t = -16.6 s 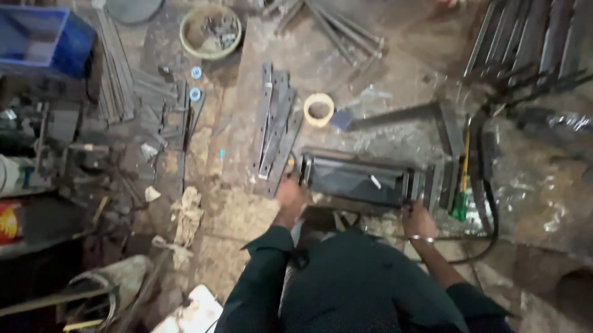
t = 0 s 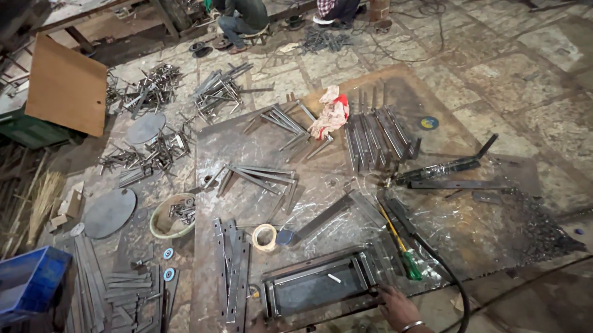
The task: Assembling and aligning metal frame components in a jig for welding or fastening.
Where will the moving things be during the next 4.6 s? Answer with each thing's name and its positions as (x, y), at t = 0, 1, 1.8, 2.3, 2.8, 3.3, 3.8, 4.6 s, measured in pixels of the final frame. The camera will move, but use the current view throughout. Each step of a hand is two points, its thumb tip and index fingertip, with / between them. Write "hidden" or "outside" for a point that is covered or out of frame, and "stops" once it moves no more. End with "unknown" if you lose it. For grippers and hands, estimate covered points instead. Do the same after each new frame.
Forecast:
left hand: (279, 330)/(264, 314) (278, 327)/(263, 304) (280, 308)/(267, 295) (266, 320)/(258, 308) (265, 317)/(263, 308) (267, 317)/(264, 307) (269, 309)/(267, 299) (273, 306)/(268, 298)
right hand: (380, 307)/(378, 288) (382, 308)/(380, 284) (391, 303)/(399, 295) (384, 309)/(392, 297) (378, 308)/(389, 289) (376, 309)/(388, 293) (373, 303)/(384, 287) (373, 300)/(384, 285)

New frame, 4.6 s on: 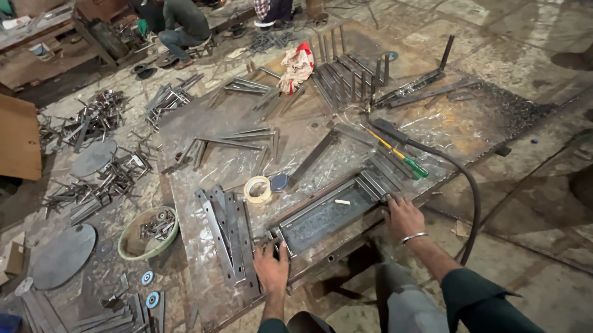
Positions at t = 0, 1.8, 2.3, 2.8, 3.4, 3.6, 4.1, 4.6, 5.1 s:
left hand: (283, 244)/(276, 239) (285, 246)/(281, 243) (239, 295)/(238, 293) (292, 233)/(292, 228) (286, 246)/(279, 240) (279, 249)/(273, 242) (274, 247)/(269, 239) (274, 238)/(270, 231) (273, 234)/(268, 227)

